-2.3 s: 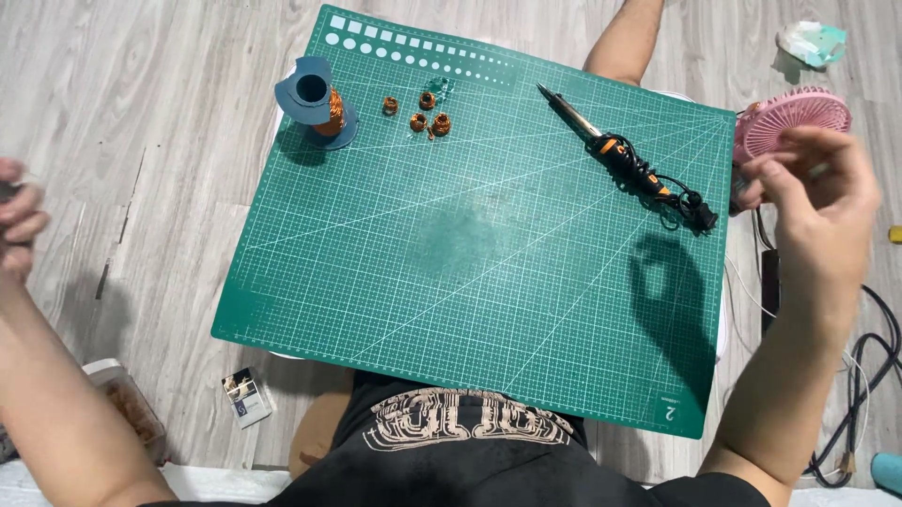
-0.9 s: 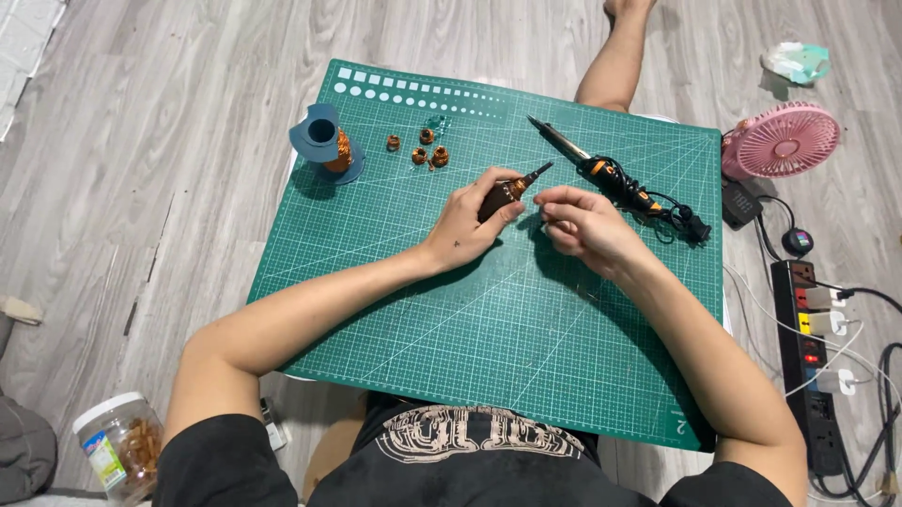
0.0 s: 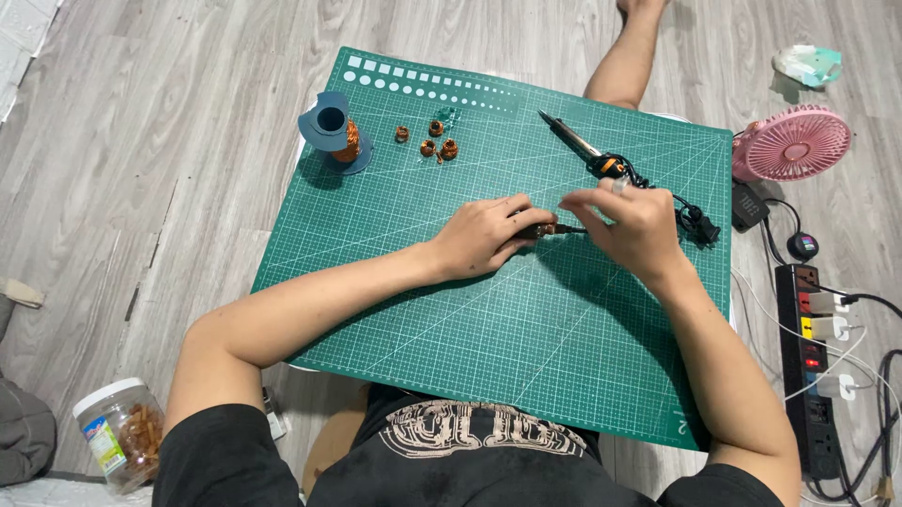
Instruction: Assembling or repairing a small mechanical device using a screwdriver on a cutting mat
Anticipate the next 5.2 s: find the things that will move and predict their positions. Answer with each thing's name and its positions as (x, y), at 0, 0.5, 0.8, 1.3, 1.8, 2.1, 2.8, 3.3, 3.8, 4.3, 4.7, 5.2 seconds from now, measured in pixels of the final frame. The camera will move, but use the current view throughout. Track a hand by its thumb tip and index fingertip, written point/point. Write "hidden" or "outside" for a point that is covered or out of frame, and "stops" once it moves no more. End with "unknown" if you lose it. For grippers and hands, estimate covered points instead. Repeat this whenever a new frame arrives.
black and orange screwdriver: (540, 228) (535, 215) (529, 210) (539, 226) (530, 206) (539, 230) (538, 231) (540, 233) (542, 231) (528, 224) (545, 244) (533, 229)
thin copper wire: (562, 206) (559, 203) (546, 218) (567, 192) (545, 223) (553, 216) (552, 212) (553, 212) (555, 208) (540, 223) (566, 197) (548, 224)
left hand: (533, 240)/(551, 217) (531, 229)/(545, 203) (528, 226)/(541, 194) (534, 238)/(550, 212) (531, 223)/(542, 192) (533, 240)/(550, 217) (532, 243)/(547, 210) (533, 244)/(548, 209) (538, 243)/(555, 218) (532, 233)/(545, 209) (540, 251)/(558, 225) (532, 239)/(550, 215)
right hand: (571, 198)/(570, 199) (569, 209)/(564, 202) (556, 215)/(550, 216) (574, 191)/(575, 194) (557, 217)/(559, 220) (566, 206)/(567, 214) (557, 209)/(565, 212) (560, 212)/(555, 212) (564, 212)/(562, 206) (553, 216)/(551, 219) (570, 195)/(575, 197) (560, 214)/(560, 220)

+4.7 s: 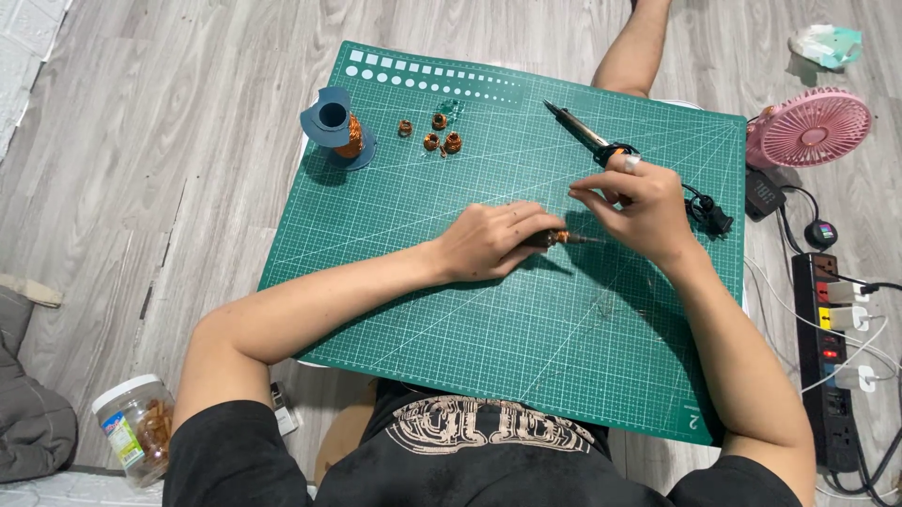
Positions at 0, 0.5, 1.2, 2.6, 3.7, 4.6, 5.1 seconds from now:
black and orange screwdriver: (550, 238) (538, 224) (533, 197) (547, 233) (545, 222) (545, 228) (550, 236)
thin copper wire: (571, 190) (552, 218) (550, 221) (563, 200) (561, 201) (564, 209) (569, 196)
left hand: (545, 246)/(563, 219) (537, 233)/(556, 209) (534, 215)/(543, 181) (544, 244)/(561, 217) (543, 237)/(556, 207) (540, 241)/(557, 209) (544, 244)/(563, 220)
right hand: (575, 187)/(580, 189) (564, 207)/(564, 214) (560, 222)/(561, 223) (567, 201)/(572, 198) (566, 201)/(569, 199) (572, 200)/(575, 206) (574, 195)/(578, 194)

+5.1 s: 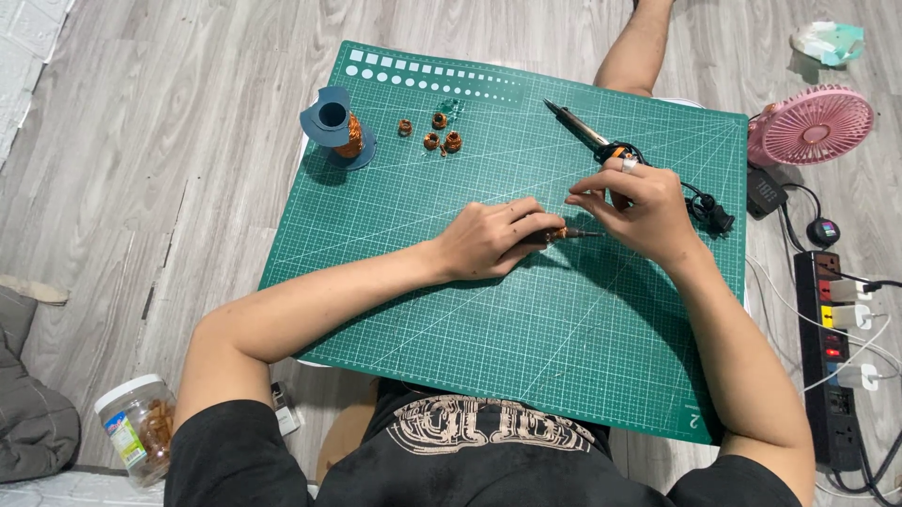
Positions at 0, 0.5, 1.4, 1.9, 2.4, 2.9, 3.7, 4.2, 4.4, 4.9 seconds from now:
black and orange screwdriver: (550, 235) (530, 194) (550, 237) (546, 227) (538, 221) (545, 231) (548, 235) (544, 224) (535, 206) (531, 203)
thin copper wire: (568, 196) (554, 208) (567, 200) (564, 200) (549, 220) (565, 197) (563, 197) (561, 204) (557, 212) (548, 221)
left hand: (544, 243)/(562, 220) (535, 209)/(538, 178) (538, 245)/(555, 218) (543, 238)/(556, 213) (540, 231)/(550, 206) (540, 240)/(553, 214) (540, 243)/(560, 220) (542, 233)/(557, 209) (536, 217)/(546, 189) (534, 215)/(541, 187)
right hand: (574, 194)/(577, 193) (563, 206)/(564, 208) (573, 189)/(584, 197) (573, 198)/(574, 201) (561, 213)/(562, 218) (573, 191)/(576, 194) (574, 195)/(574, 194) (572, 208)/(568, 204) (570, 211)/(565, 212) (562, 222)/(558, 222)

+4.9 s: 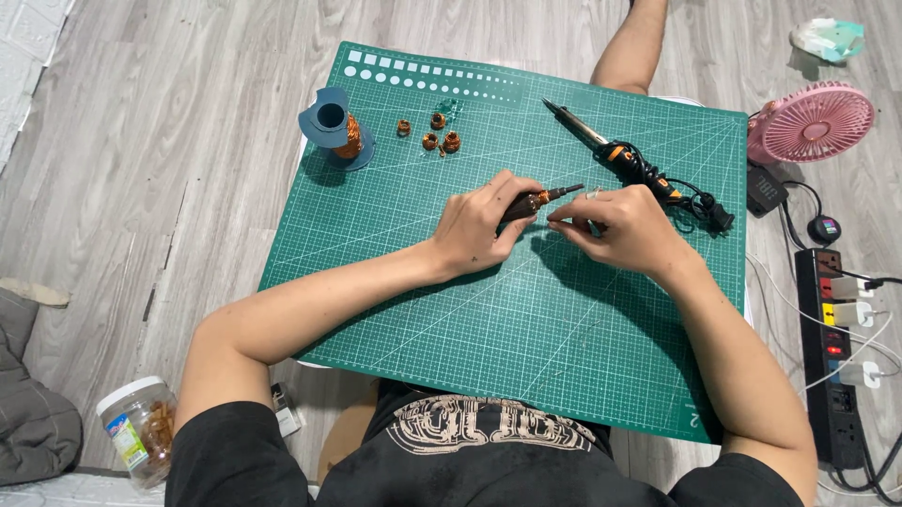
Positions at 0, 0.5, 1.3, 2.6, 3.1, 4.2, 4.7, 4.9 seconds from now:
black and orange screwdriver: (531, 203) (537, 215) (543, 230) (552, 238) (554, 238) (547, 233) (545, 233) (551, 245)
thin copper wire: (548, 221) (548, 227) (557, 213) (566, 216) (566, 224) (564, 214) (574, 196) (576, 190)
left hand: (534, 214)/(541, 187) (536, 226)/(545, 201) (531, 237)/(551, 213) (544, 245)/(564, 233) (544, 246)/(553, 239) (538, 236)/(558, 223) (536, 237)/(557, 221) (544, 246)/(568, 238)
right hand: (562, 222)/(558, 222) (566, 228)/(558, 225) (566, 206)/(571, 210) (574, 200)/(585, 214) (579, 189)/(579, 210) (595, 208)/(578, 214) (603, 178)/(585, 189) (605, 177)/(579, 180)

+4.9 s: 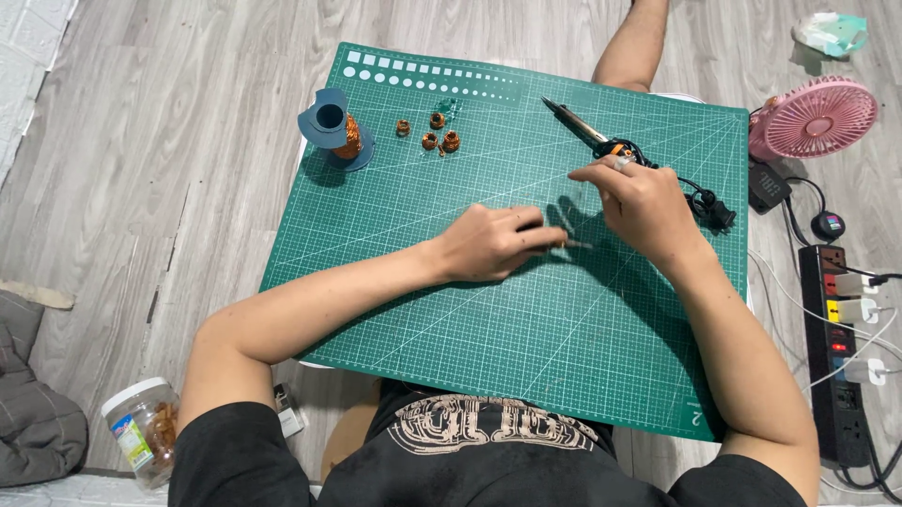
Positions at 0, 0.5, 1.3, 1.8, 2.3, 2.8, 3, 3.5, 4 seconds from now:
black and orange screwdriver: (550, 244) (547, 234) (544, 224) (552, 239) (551, 249) (554, 251) (552, 253) (553, 254) (553, 244)
thin copper wire: (575, 189) (571, 197) (586, 188) (589, 190) (581, 191) (593, 192) (618, 192) (607, 198) (609, 189)
left hand: (543, 245)/(567, 236) (540, 236)/(561, 221) (537, 229)/(557, 211) (544, 244)/(565, 232) (541, 252)/(567, 245) (543, 253)/(570, 248) (540, 247)/(571, 249) (540, 251)/(570, 252) (543, 244)/(571, 240)
right hand: (604, 175)/(578, 178) (588, 199)/(569, 190) (600, 179)/(594, 201) (623, 157)/(609, 184) (592, 160)/(585, 179) (612, 148)/(593, 156) (672, 129)/(653, 152) (691, 146)/(669, 164) (663, 159)/(636, 177)

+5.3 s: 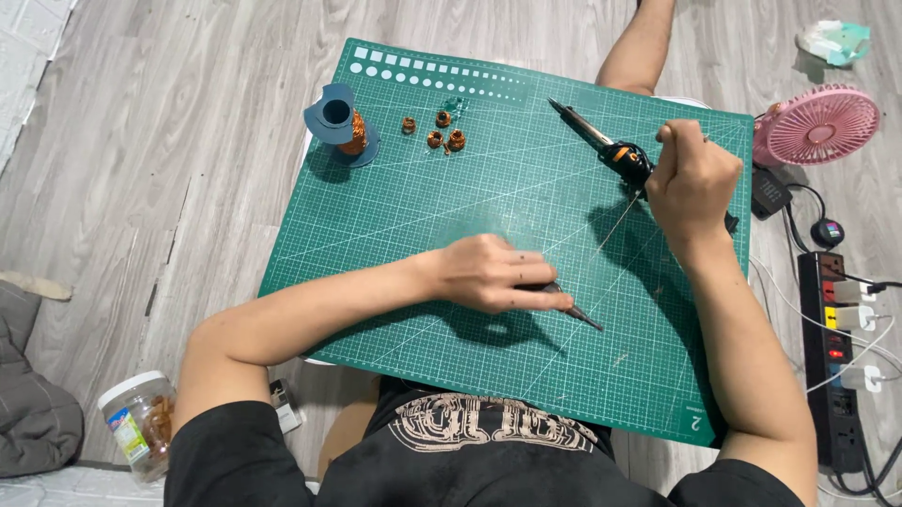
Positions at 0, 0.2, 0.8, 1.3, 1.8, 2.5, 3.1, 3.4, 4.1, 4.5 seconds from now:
black and orange screwdriver: (560, 299) (558, 308) (555, 285) (552, 253) (547, 243) (531, 198) (544, 230) (552, 236) stops
thin copper wire: (619, 221) (623, 220) (634, 212) (601, 259) (575, 233) (545, 221) (560, 211) (564, 205) (564, 208) (558, 212)
left hand: (547, 287)/(570, 298) (550, 293)/(569, 308) (545, 271)/(570, 281) (539, 251)/(560, 237) (543, 249)/(560, 228) (535, 214)/(541, 183) (534, 241)/(551, 209) (544, 244)/(565, 225) stops
right hand: (674, 129)/(666, 136) (668, 136)/(659, 138) (687, 112)/(676, 127) (614, 166)/(657, 84) (576, 212)/(558, 190) (555, 223)/(552, 219) (573, 197)/(577, 202) (569, 202)/(574, 200) (574, 207)/(569, 203) (569, 213)/(562, 211)

